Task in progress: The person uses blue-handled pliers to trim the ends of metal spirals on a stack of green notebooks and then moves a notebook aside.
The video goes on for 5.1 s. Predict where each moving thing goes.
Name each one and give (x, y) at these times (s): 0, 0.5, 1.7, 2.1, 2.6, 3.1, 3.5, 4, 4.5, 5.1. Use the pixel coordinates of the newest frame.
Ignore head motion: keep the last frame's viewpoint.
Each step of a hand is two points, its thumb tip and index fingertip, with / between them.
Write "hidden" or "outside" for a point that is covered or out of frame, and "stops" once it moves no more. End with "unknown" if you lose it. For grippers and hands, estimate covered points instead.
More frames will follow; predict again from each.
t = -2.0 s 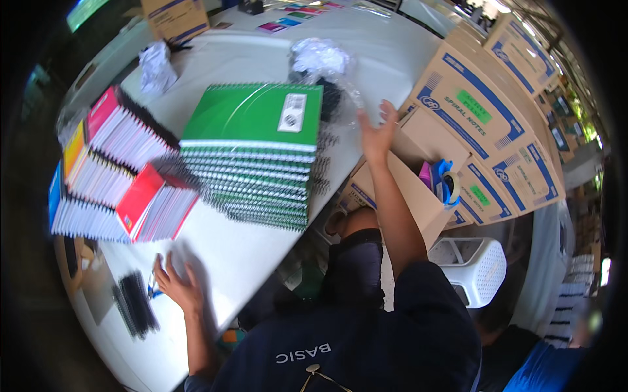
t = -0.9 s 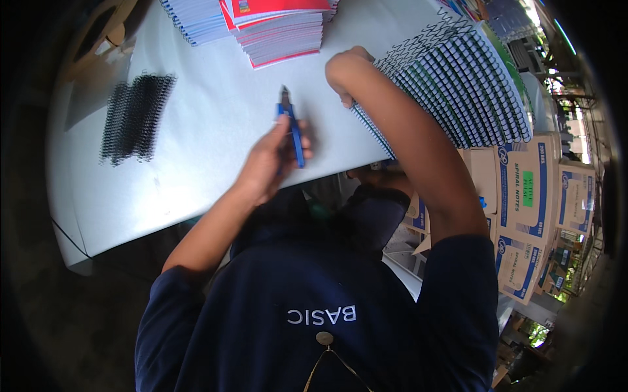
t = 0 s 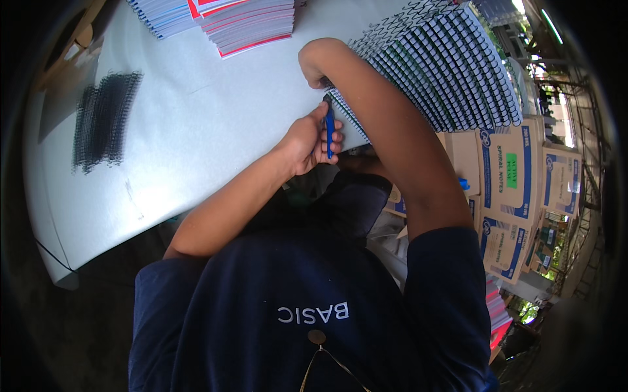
blue-handled pliers: (329, 122) (327, 125) (328, 122) (328, 119) (329, 122) (337, 124) (341, 122) (345, 117) (353, 109) (357, 111)
bunch of black spiral wire offcuts: hidden hidden (343, 75) (343, 72) (345, 68) (351, 63) (351, 63) (353, 57) (363, 50) (364, 50)
left hand: (324, 106)/(341, 129) (327, 99)/(346, 129) (327, 103)/(343, 130) (326, 100)/(342, 128) (328, 98)/(347, 129) (336, 96)/(354, 127) (336, 94)/(357, 126) (338, 89)/(366, 120) (344, 80)/(369, 113) (346, 82)/(376, 116)
right hand: (326, 87)/(325, 80) (334, 87)/(325, 84) (341, 79)/(329, 80) (338, 78)/(326, 78) (340, 74)/(328, 74) (340, 72)/(329, 77) (339, 73)/(325, 76) (342, 68)/(349, 67) (348, 65)/(336, 67) (354, 61)/(341, 64)

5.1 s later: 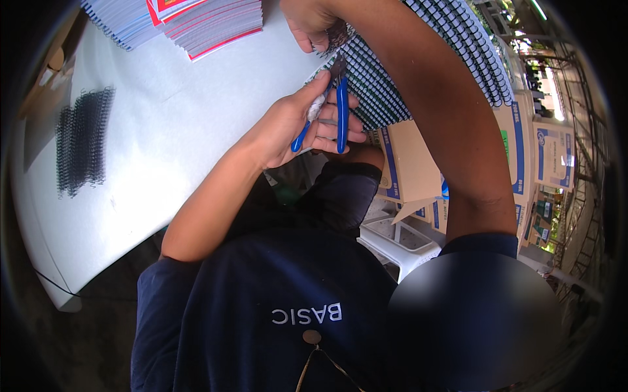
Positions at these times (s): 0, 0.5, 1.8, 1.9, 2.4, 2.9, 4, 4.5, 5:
blue-handled pliers: (331, 100) (335, 94) (337, 94) (335, 94) (331, 94) (342, 98) (168, 123) (162, 119) (156, 123)
bunch of black spiral wire offcuts: (337, 34) (337, 34) (349, 25) (347, 24) (346, 22) (349, 22) (315, 178) (453, 132) hidden
red notebook cover with white back: hidden hidden hidden hidden hidden hidden (466, 44) (466, 44) (422, 36)
left hand: (319, 70)/(355, 102) (326, 59)/(357, 97) (327, 67)/(360, 99) (325, 67)/(358, 99) (323, 65)/(347, 102) (329, 60)/(365, 100) (146, 120)/(173, 110) (167, 116)/(168, 111) (162, 120)/(163, 117)
right hand: (326, 47)/(313, 52) (325, 46)/(310, 47) (340, 36)/(321, 38) (340, 36)/(321, 37) (340, 33)/(320, 37) (345, 29)/(322, 32) (335, 163)/(310, 151) (472, 120)/(457, 117) (408, 31)/(404, 38)

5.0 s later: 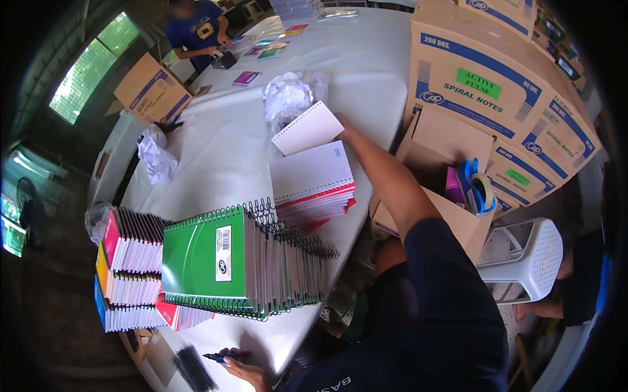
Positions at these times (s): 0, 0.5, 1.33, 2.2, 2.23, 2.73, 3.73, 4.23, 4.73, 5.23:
blue-handled pliers: (223, 358) (222, 361) (231, 342) (215, 329) (216, 327) (218, 333) (228, 333) stops
red notebook cover with white back: (308, 128) (351, 150) stops
left hand: (222, 358)/(227, 350) (221, 361)/(225, 353) (227, 346)/(236, 335) (188, 318)/(221, 312) (188, 317)/(221, 311) (191, 323)/(227, 325) (203, 324)/(235, 327) (200, 318)/(237, 316) (203, 316)/(226, 325) (206, 317)/(226, 332)
right hand: (311, 121)/(321, 124) (352, 96)/(350, 108) (234, 101)/(222, 92) (165, 299)/(191, 276) (165, 299)/(192, 276) (173, 299)/(194, 278) (189, 297)/(201, 275) (189, 294)/(199, 272) (195, 291)/(198, 271) (200, 289)/(201, 273)

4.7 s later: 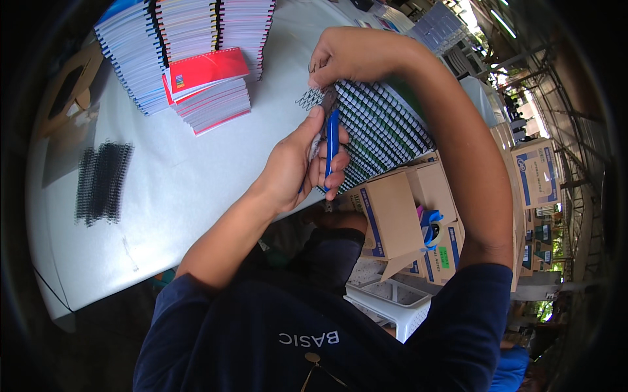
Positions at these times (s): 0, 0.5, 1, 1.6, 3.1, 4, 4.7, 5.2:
blue-handled pliers: (327, 135) (323, 140) (320, 146) (318, 154) (305, 164) (200, 165) (209, 162) (216, 162)
bunch of black spiral wire offcuts: (315, 76) (308, 76) (302, 82) (300, 96) (283, 77) (410, 99) hidden hidden
red notebook cover with white back: (427, 143) (427, 143) (427, 143) (427, 143) (427, 143) (427, 143) (424, 127) (422, 114)
left hand: (302, 109)/(351, 135) (298, 113)/(343, 140) (295, 120)/(340, 147) (301, 128)/(344, 153) (281, 140)/(319, 165) (206, 167)/(203, 160) (213, 165)/(209, 159) (218, 164)/(221, 160)
right hand: (317, 87)/(323, 80) (318, 91)/(323, 84) (315, 94)/(317, 87) (315, 102)/(309, 92) (299, 85)/(295, 77) (409, 98)/(414, 91) (438, 126)/(435, 119) (419, 130)/(427, 120)

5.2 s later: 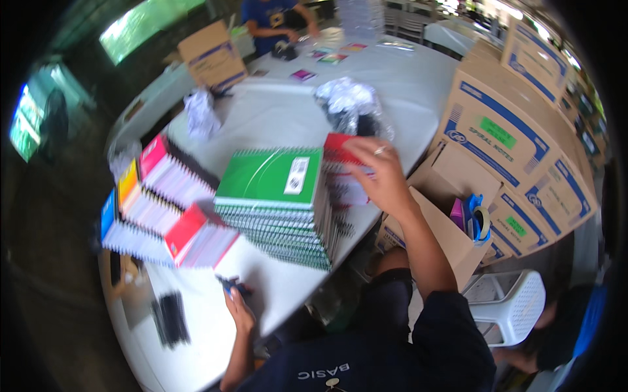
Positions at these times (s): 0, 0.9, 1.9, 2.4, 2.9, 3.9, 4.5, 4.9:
blue-handled pliers: (232, 286) (234, 240) (241, 266) (242, 261) (244, 263) (252, 255) (262, 271) (264, 269)
red notebook cover with white back: (341, 149) (311, 183) hidden hidden hidden hidden hidden hidden
left hand: (231, 289)/(237, 282) (230, 244)/(249, 239) (214, 251)/(259, 254) (220, 253)/(264, 251) (224, 252)/(268, 253) (248, 256)/(269, 259) (242, 260)/(277, 258) (248, 261)/(279, 259)
right hand: (349, 168)/(347, 152) (252, 216)/(244, 201) (259, 223)/(242, 202) (267, 227)/(237, 199) (274, 226)/(238, 199) (284, 232)/(232, 203) (288, 234)/(226, 209) (288, 234)/(226, 209)

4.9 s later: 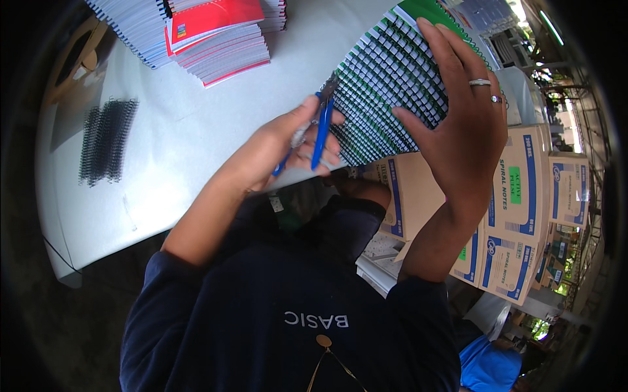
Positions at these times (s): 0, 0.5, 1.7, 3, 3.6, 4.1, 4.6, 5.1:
blue-handled pliers: (316, 119) (309, 124) (306, 127) (300, 135) (298, 140) (295, 140) (299, 139) (297, 128)
left hand: (312, 95)/(337, 119) (302, 94)/(338, 126) (298, 101)/(336, 134) (288, 113)/(310, 137) (291, 114)/(322, 140) (287, 115)/(320, 143) (296, 122)/(309, 140) (302, 131)/(294, 142)

